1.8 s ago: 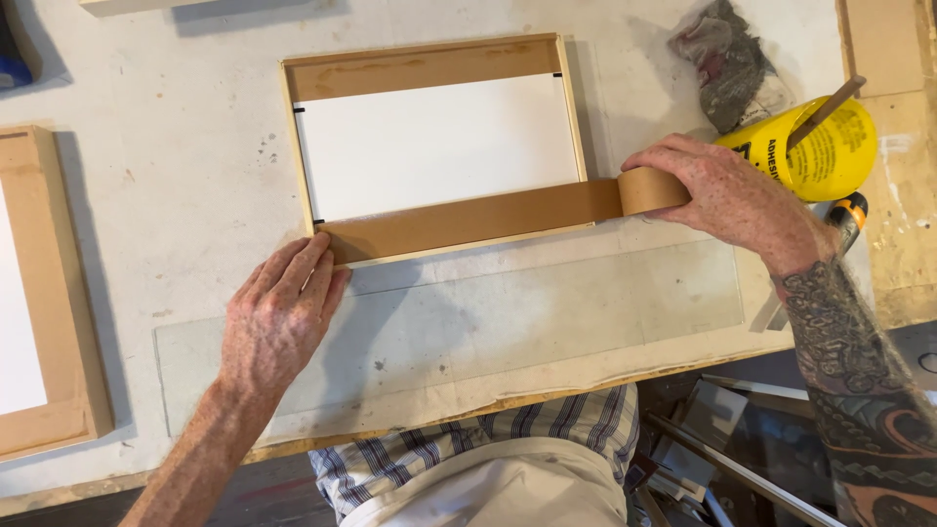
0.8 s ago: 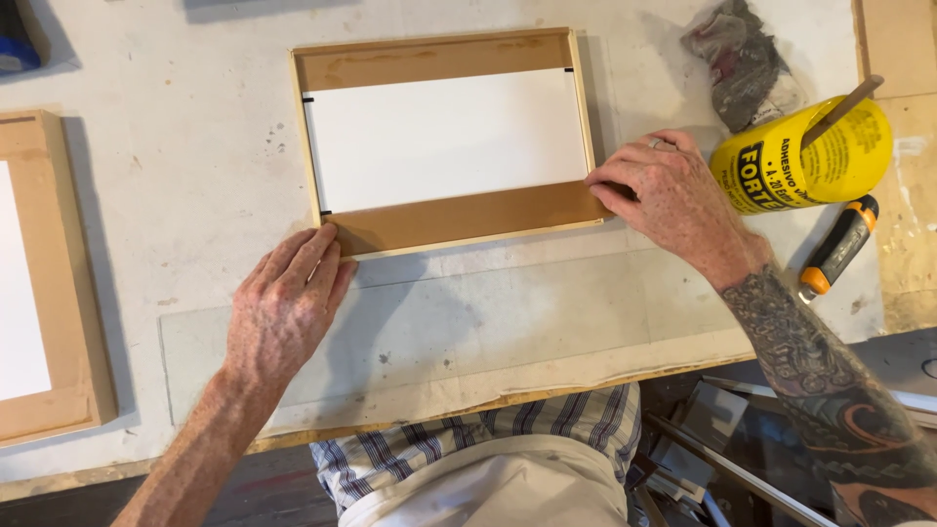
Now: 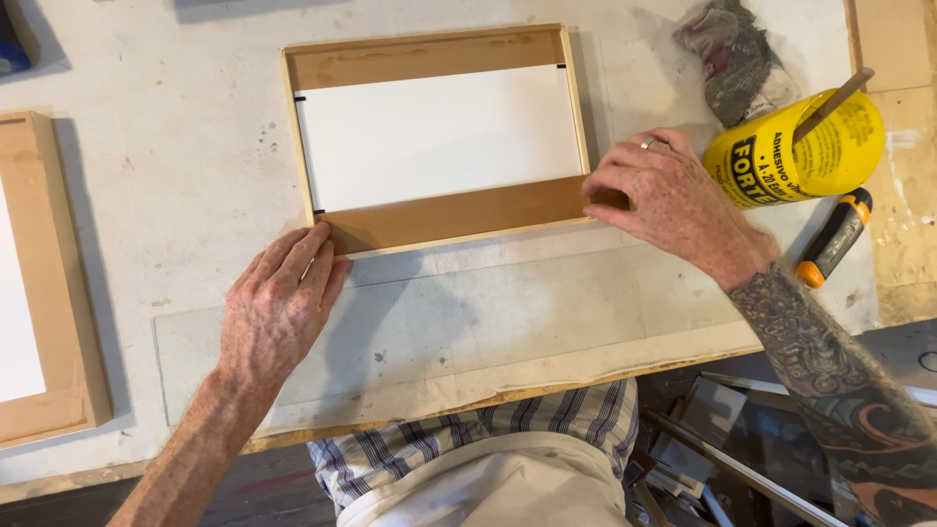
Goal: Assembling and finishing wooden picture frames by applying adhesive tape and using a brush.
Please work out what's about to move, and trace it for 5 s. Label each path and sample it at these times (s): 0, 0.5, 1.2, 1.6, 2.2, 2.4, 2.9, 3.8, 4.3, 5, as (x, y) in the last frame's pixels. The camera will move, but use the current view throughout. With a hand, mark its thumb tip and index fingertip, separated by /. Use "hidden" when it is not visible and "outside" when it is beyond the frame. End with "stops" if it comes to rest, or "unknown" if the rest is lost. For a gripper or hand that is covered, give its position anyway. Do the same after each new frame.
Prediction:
roll of brown paper tape: (618, 196) (620, 183) (664, 178) (694, 172) (726, 160) stops
strip of brown paper tape: (457, 214) (458, 213) (480, 210) (481, 195) (659, 324) (673, 336) (662, 269) (665, 278) (672, 271) (658, 272)
left hand: (337, 261)/(328, 247) (338, 262)/(327, 248) (344, 226)/(333, 211) (568, 214)/(570, 184) (644, 291)/(641, 280) (650, 274)/(634, 240) (676, 194)/(672, 164) (675, 193)/(671, 177) (668, 198)/(656, 176) (665, 193)/(679, 194)
right hand: (589, 209)/(588, 191) (590, 182)/(591, 172) (632, 179)/(633, 153) (648, 190)/(703, 137) (676, 232)/(689, 196) (656, 280)/(678, 232) (698, 186)/(701, 170) (686, 186)/(694, 178) (704, 205)/(706, 193) (686, 213)/(692, 206)

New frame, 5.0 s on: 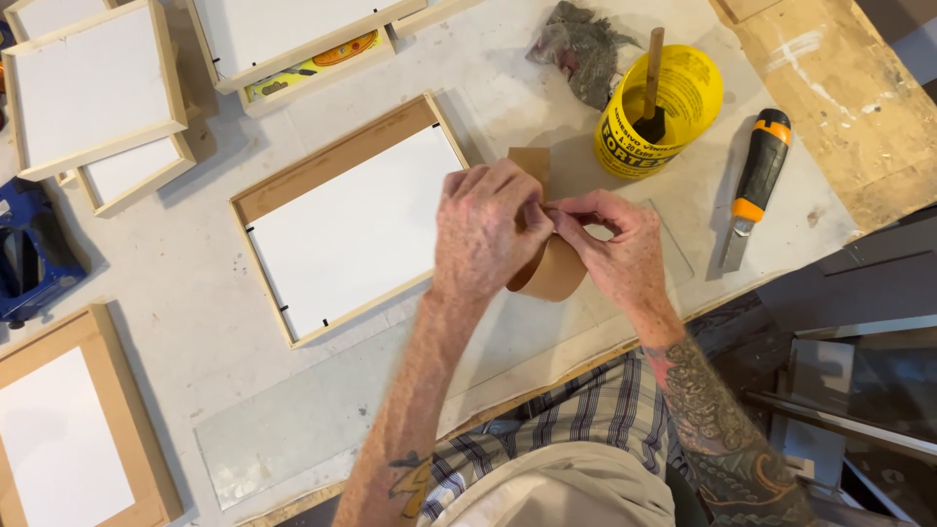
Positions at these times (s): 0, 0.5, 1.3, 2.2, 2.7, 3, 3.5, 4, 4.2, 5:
strip of brown paper tape: (550, 272) (545, 284) (541, 278) (544, 274) (549, 276) (561, 267) (560, 268) (567, 270) (569, 267) (484, 106)
black and orange utility knife: (756, 186) (756, 186) (922, 184) (687, 193) (669, 195) (641, 191) (649, 187) (668, 191) (646, 195) (783, 152)
left hand: (530, 204)/(539, 202) (540, 229)/(550, 227) (512, 259)/(498, 217) (519, 265)/(499, 196) (526, 264)/(507, 199) (534, 238)/(518, 199) (529, 237)/(513, 200) (534, 241)/(521, 202) (542, 240)/(525, 193) (464, 65)/(497, 26)
right hand: (552, 215)/(555, 208) (566, 227)/(564, 222) (932, 167)/outside (642, 201)/(652, 178) (622, 206)/(634, 181) (601, 200)/(608, 174) (616, 191)/(619, 173) (633, 196)/(639, 172) (610, 203)/(621, 182) (765, 162)/(784, 173)

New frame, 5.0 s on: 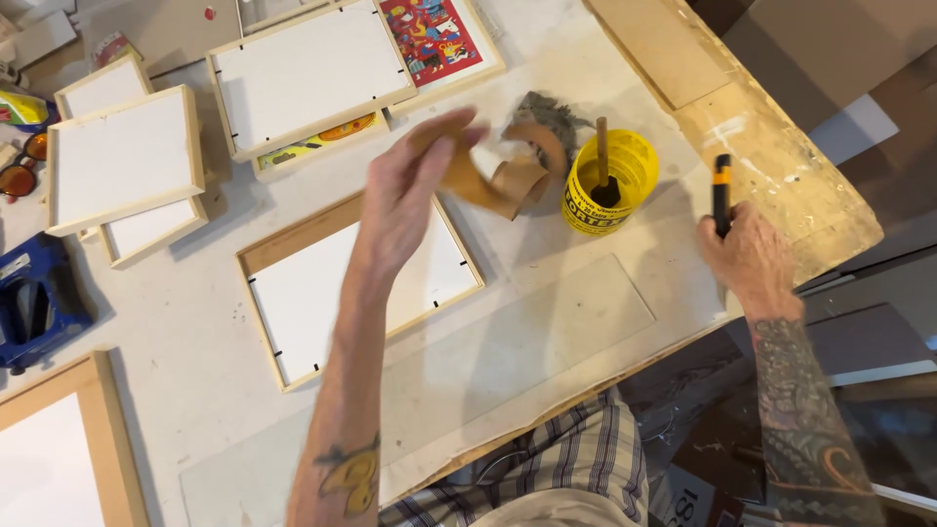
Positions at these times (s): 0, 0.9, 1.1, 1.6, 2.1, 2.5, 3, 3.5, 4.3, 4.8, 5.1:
strip of brown paper tape: (463, 173) (381, 481) (387, 509) (360, 438) outside (437, 526) (394, 407) (392, 407) (392, 407) (392, 407) (406, 405)
black and orange utility knife: (722, 212) hidden hidden (683, 248) stops
foam brush with wooden handle: (603, 161) (603, 161) (603, 161) (603, 161) (603, 161) (603, 161) (603, 161) (603, 156) (645, 175) (609, 262) (365, 416)
yellow plastic adhesive tub: (611, 181) (611, 181) (611, 181) (611, 181) (611, 181) (611, 181) (611, 181) (611, 181) (630, 193) (561, 230) (561, 230)
left hand: (447, 143)/(473, 115) (290, 425)/(309, 406) (321, 418)/(324, 415) (239, 448)/(217, 446) outside/(314, 506) (343, 465)/(347, 456) (294, 466)/(289, 445) (631, 259)/(542, 183) (632, 240)/(602, 160) (498, 371)/(509, 366) (322, 461)/(321, 450)
right hand: (709, 221)/(727, 230) (368, 428)/(358, 406) (342, 461)/(334, 442) (480, 443)/(471, 438) (358, 483)/(340, 469) (406, 525)/(412, 508) (469, 376)/(457, 357) (584, 153)/(616, 150) (628, 168)/(661, 170) (637, 280)/(627, 241) (353, 423)/(352, 419)

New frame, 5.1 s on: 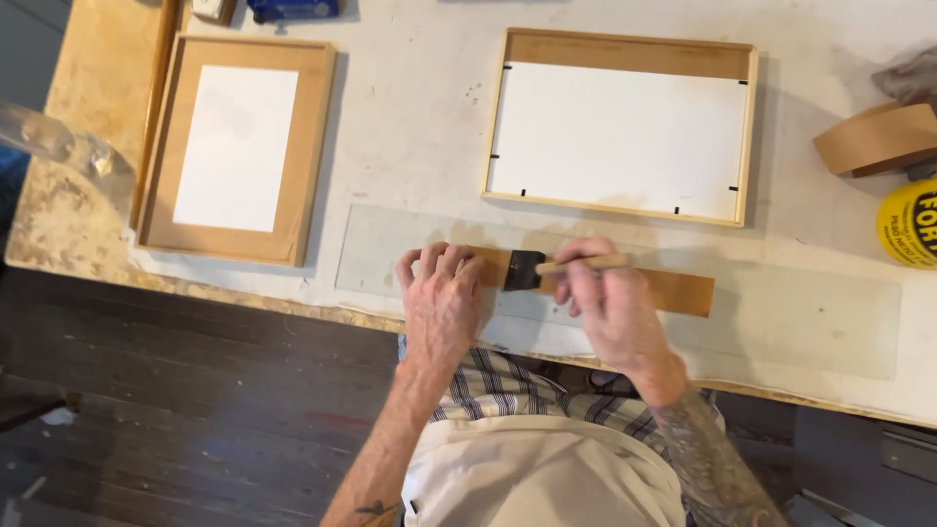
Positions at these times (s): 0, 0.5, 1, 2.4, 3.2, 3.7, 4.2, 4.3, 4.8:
foam brush with wooden handle: (564, 266) (559, 273) (782, 304) (776, 319) (385, 269) (388, 256) outside outside outside
left hand: (473, 276)/(481, 267) (472, 268)/(473, 263) (479, 266)/(477, 261) (471, 274)/(477, 253) (650, 343)/(598, 363) (641, 341)/(599, 327) (567, 315)/(610, 269) (583, 295)/(602, 268) (604, 293)/(606, 263)
right hand: (561, 265)/(553, 260) (578, 282)/(573, 269) (793, 307)/(782, 301) (786, 326)/(776, 317) (404, 270)/(421, 258) (409, 259)/(435, 255) outside outside (735, 344)/(748, 281)

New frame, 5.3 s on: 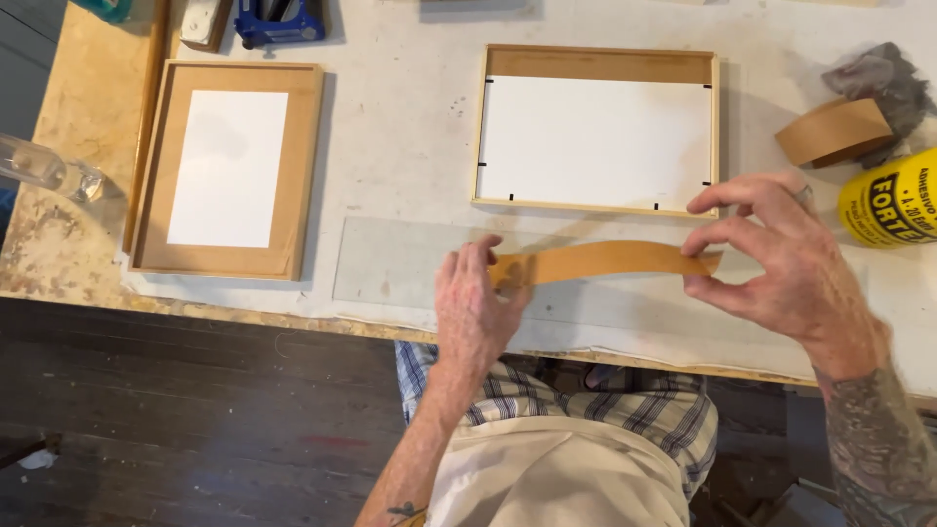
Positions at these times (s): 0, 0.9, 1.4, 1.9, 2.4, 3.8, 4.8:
strip of brown paper tape: (603, 259) (590, 190) (592, 193) (590, 193) (590, 194) (595, 191) (598, 191)
left hand: (533, 264)/(502, 240) (475, 183)/(481, 145) (479, 180)/(485, 155) stops
right hand: (681, 280)/(695, 248) (698, 209)/(705, 198) (693, 213)/(699, 215) (690, 215)/(699, 218) (691, 217)/(702, 221) (706, 228)/(719, 218) (710, 221)/(724, 226)

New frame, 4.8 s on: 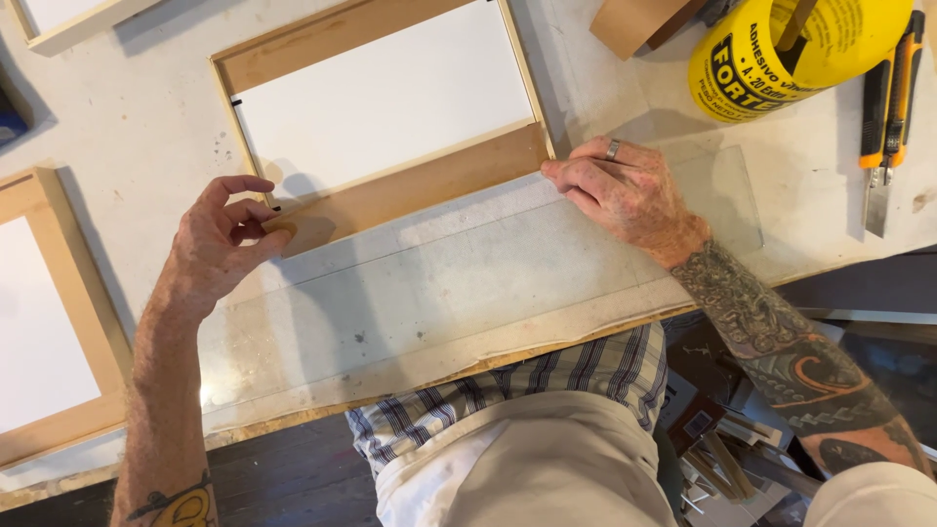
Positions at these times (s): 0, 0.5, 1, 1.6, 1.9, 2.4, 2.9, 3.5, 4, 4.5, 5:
left hand: (280, 235)/(272, 193) (292, 244)/(268, 189) (275, 239)/(251, 208) (275, 243)/(259, 207) (277, 246)/(258, 209) (274, 248)/(260, 205) (291, 251)/(268, 208) (279, 261)/(270, 268) (267, 258)/(272, 276) (276, 256)/(278, 268) (288, 256)/(286, 266)
right hand: (548, 171)/(560, 176) (543, 161)/(568, 137) (556, 157)/(582, 136) (572, 157)/(595, 124) (563, 156)/(589, 132) (555, 159)/(578, 138) stops

